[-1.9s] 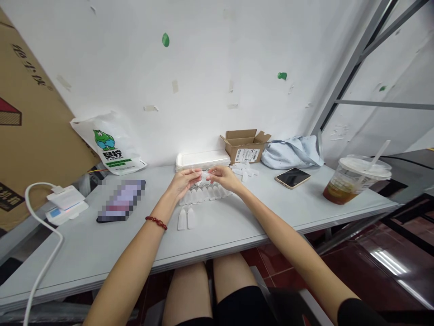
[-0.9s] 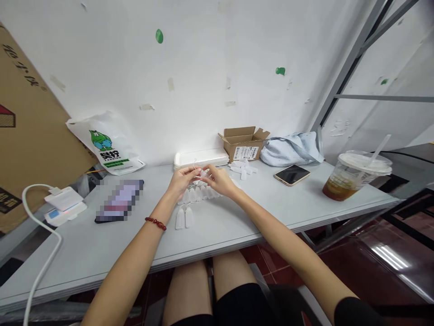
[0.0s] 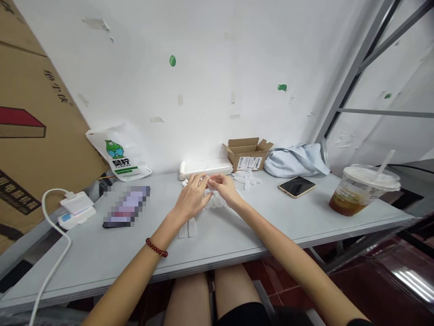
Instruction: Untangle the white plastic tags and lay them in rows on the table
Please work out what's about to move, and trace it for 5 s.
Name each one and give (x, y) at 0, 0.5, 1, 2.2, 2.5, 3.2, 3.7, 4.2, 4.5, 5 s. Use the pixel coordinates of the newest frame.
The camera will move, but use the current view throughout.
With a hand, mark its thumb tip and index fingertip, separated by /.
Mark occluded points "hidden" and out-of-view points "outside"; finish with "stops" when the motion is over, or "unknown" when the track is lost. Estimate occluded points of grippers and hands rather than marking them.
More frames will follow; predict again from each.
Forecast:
white translucent plastic tag: (207, 182) (202, 222) (199, 226) stops
white translucent plastic tag: hidden hidden hidden hidden hidden (214, 177) (207, 183) (204, 184) stops
left hand: (209, 190)/(212, 181) (200, 232)/(205, 217) (199, 235)/(202, 223) (209, 182)/(212, 183) (206, 176)/(209, 175) (195, 182)/(193, 181) (200, 184)/(197, 184) (203, 183)/(201, 181) (205, 186)/(201, 184) (205, 185)/(203, 185)
right hand: (205, 179)/(209, 179) (207, 222)/(210, 220) (206, 227)/(206, 227) (247, 178)/(243, 180) (248, 182)/(245, 182) (217, 182)/(216, 177) (211, 188)/(210, 183) (209, 189)/(204, 181) (210, 188)/(203, 182) (202, 190)/(200, 181)

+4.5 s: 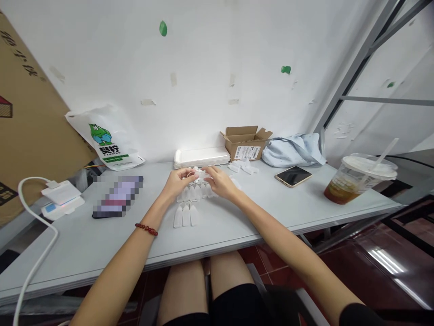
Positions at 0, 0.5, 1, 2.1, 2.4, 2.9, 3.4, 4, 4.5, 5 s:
white translucent plastic tag: (201, 173) (200, 174) (204, 176) (201, 211) (202, 213) stops
white translucent plastic tag: hidden hidden hidden hidden hidden hidden hidden hidden (231, 165) (208, 171)
left hand: (201, 175)/(198, 174) (202, 174)/(199, 175) (207, 183)/(206, 170) (202, 217)/(202, 202) (203, 220)/(205, 207) (203, 214)/(203, 203) (190, 177)/(195, 177) (202, 175)/(209, 176) (191, 170)/(200, 159) (197, 174)/(208, 170)
right hand: (206, 178)/(200, 172) (199, 180)/(196, 171) (203, 175)/(201, 173) (206, 209)/(208, 209) (207, 207)/(204, 206) (208, 205)/(203, 205) (235, 164)/(230, 163) (237, 170)/(231, 166) (231, 167)/(229, 162) (212, 173)/(210, 170)

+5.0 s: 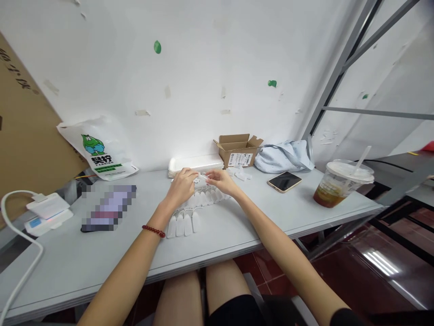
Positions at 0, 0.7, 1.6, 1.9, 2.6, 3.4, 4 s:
white translucent plastic tag: (202, 178) (201, 178) (202, 177) (204, 175) (200, 175) (205, 179) (205, 214)
left hand: (191, 182)/(202, 178) (196, 175)/(199, 178) (197, 180)/(201, 173) (199, 179)/(203, 174) (202, 174)/(203, 178) (209, 186)/(208, 175) (208, 221)/(210, 206)
right hand: (206, 181)/(204, 177) (204, 182)/(201, 176) (203, 181)/(199, 174) (203, 179)/(202, 172) (199, 181)/(197, 171) (201, 177)/(204, 178) (209, 207)/(212, 210)

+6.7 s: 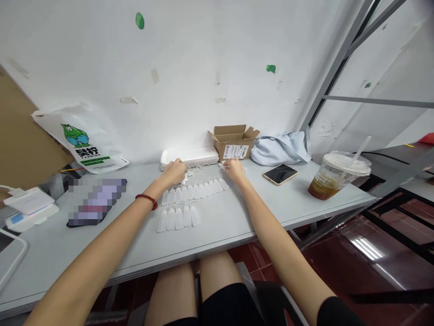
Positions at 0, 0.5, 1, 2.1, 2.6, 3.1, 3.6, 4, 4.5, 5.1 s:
left hand: (180, 173)/(188, 173) (177, 172)/(186, 173) (176, 172)/(188, 171) (171, 178)/(177, 178) (174, 176)/(179, 174) (175, 177)/(179, 176) (179, 173)/(182, 173) (188, 170)/(184, 172) (188, 171)/(187, 171) (193, 172)/(192, 176)

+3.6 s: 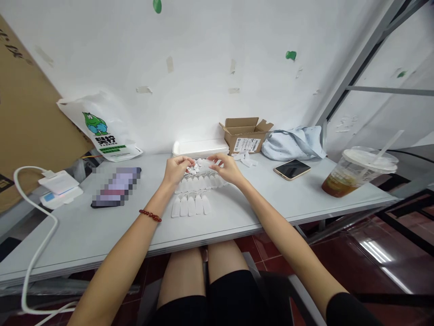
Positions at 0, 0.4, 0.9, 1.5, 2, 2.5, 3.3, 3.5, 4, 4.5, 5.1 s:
white translucent plastic tag: (204, 164) (203, 165) (203, 166) (204, 164) (210, 167) (212, 176) (213, 199) (213, 200) (214, 204) stops
left hand: (192, 163)/(195, 163) (201, 161)/(196, 162) (201, 161)/(199, 161) (206, 163)/(204, 166) (212, 172)/(214, 159) (216, 184)/(217, 173) (219, 211)/(212, 200) (218, 207)/(213, 196) (199, 173)/(202, 174) (196, 165)/(203, 166) (197, 168)/(202, 168)
right hand: (210, 166)/(206, 161) (208, 167)/(204, 163) (204, 171)/(203, 164) (202, 165)/(204, 163) (207, 158)/(206, 162) (209, 179)/(212, 178) (218, 202)/(219, 201) (218, 202)/(219, 202) (217, 174)/(216, 176) (243, 161)/(235, 154) (240, 161)/(233, 157)

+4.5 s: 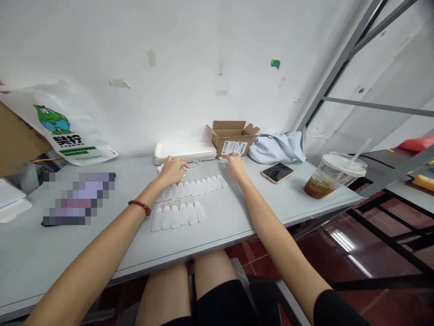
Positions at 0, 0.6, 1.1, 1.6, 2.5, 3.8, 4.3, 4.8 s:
white translucent plastic tag: hidden hidden (219, 161) (193, 167) (196, 167) (209, 201) (209, 213) (208, 210)
left hand: (181, 169)/(189, 170) (182, 172)/(188, 173) (173, 166)/(184, 162) (183, 170)/(195, 165) (187, 170)/(197, 159) (211, 209)/(212, 193) (212, 226)/(211, 211) (212, 221)/(209, 206)
right hand: (231, 165)/(222, 158) (227, 165)/(220, 160) (224, 164)/(219, 157) (195, 169)/(194, 163) (197, 167)/(194, 162) (212, 193)/(209, 194) (214, 207)/(214, 209) (213, 208)/(213, 209)

